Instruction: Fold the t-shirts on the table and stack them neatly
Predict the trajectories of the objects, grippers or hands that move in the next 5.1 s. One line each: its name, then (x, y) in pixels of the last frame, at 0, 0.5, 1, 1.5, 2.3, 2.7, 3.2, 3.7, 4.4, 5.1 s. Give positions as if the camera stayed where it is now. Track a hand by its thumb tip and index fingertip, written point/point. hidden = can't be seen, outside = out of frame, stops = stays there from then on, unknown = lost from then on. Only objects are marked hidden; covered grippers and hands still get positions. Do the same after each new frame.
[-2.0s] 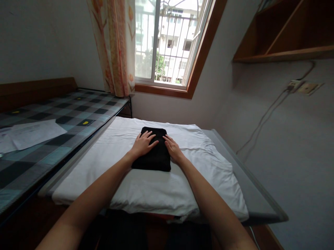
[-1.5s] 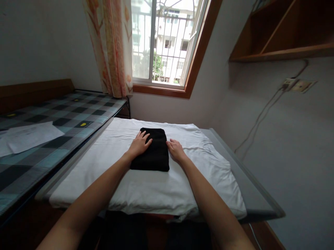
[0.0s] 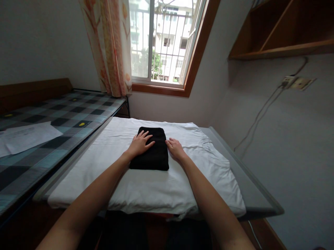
folded black t-shirt: (150, 149) (150, 149) (150, 149) (150, 149) (150, 149) (151, 148) (152, 147) (155, 122) (156, 134) (154, 135)
right hand: (166, 142)/(165, 141) (166, 142)/(165, 141) (166, 142)/(165, 141) (166, 142)/(165, 141) (168, 139)/(167, 136) (168, 139)/(168, 134) (170, 138)/(170, 133) (181, 135)/(181, 130) (174, 137)/(175, 140) (174, 140)/(174, 145)

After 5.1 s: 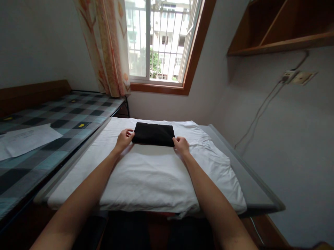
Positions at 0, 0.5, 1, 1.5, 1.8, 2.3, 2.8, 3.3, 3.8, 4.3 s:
left hand: (135, 133)/(135, 132) (136, 135)/(134, 132) (134, 134)/(134, 134) (135, 135)/(134, 134) (135, 135)/(134, 134) (135, 135)/(134, 134) (135, 135)/(134, 134) (135, 136)/(131, 143) (135, 135)/(133, 138) (134, 132)/(131, 128)
right hand: (174, 138)/(174, 144) (175, 139)/(174, 144) (174, 140)/(174, 141) (174, 140)/(173, 137) (174, 140)/(173, 137) (174, 140)/(173, 137) (173, 140)/(173, 137) (173, 140)/(173, 138) (174, 140)/(173, 137) (169, 146)/(167, 135)

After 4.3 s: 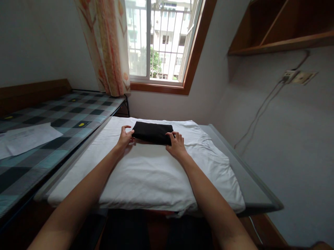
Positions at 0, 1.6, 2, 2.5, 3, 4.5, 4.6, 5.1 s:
folded black t-shirt: (153, 133) (143, 138) (142, 136) stops
left hand: (134, 131)/(131, 128) (130, 131)/(130, 127) (153, 149)/(156, 139) (152, 155)/(158, 143) stops
right hand: (169, 146)/(166, 135) (165, 145)/(162, 140) (162, 148)/(161, 140) (164, 147)/(162, 145) (163, 145)/(162, 146) (162, 147)/(164, 145) (163, 145)/(164, 142) (164, 144)/(161, 140)

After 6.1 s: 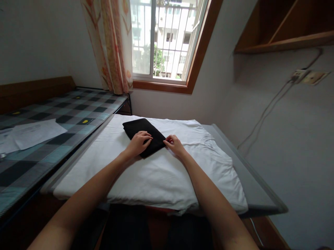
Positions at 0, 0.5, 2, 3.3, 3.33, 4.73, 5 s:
left hand: (151, 140)/(153, 140) (134, 132)/(129, 130) (141, 130)/(139, 123) (141, 130)/(139, 124) (141, 130)/(139, 124) (145, 135)/(140, 124) (146, 135)/(140, 124)

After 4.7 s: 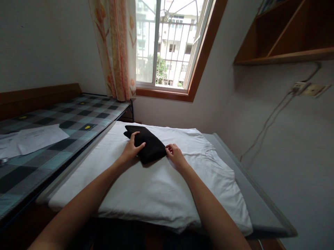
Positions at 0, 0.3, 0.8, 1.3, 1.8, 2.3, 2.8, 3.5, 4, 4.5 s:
folded black t-shirt: (147, 144) (147, 144) (147, 144) (147, 138) (159, 143) (160, 148) (159, 148) (168, 144) (176, 144) (188, 150)
left hand: (145, 144)/(140, 133) (145, 144)/(140, 133) (143, 141)/(140, 133) (135, 134)/(134, 130) (146, 141)/(144, 131) (150, 147)/(146, 141) (151, 150)/(149, 144) (153, 153)/(154, 150) (153, 154)/(154, 152) (154, 156)/(155, 154)
right hand: (166, 149)/(164, 150) (166, 149)/(165, 150) (166, 148)/(164, 147) (172, 140)/(165, 143) (177, 138)/(172, 140) (170, 151)/(171, 145) (170, 153)/(169, 147) (181, 144)/(182, 142) (193, 148)/(193, 143) (200, 144)/(200, 141)

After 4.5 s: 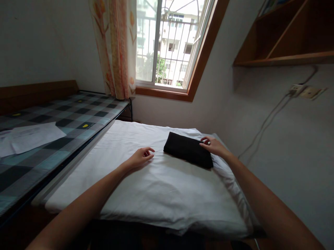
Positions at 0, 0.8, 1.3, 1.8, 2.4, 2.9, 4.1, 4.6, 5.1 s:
folded black t-shirt: (188, 150) (188, 150) (190, 150) (210, 151) (209, 151) (219, 146) stops
white t-shirt: (153, 172) (153, 172) (153, 172) (153, 172) (153, 172) (153, 172) (159, 173) stops
left hand: (155, 156)/(155, 154) (154, 159)/(157, 156) (155, 159)/(157, 157) (155, 160)/(157, 158) (147, 153)/(144, 144) (145, 154)/(143, 144) (117, 142)/(109, 142) (119, 138)/(113, 139) (115, 139)/(114, 136)
right hand: (200, 144)/(201, 141) (185, 138)/(185, 139) (185, 139)/(189, 137) (210, 140)/(213, 147) (209, 146)/(210, 147) (220, 142)/(226, 139) (208, 150)/(210, 141) stops

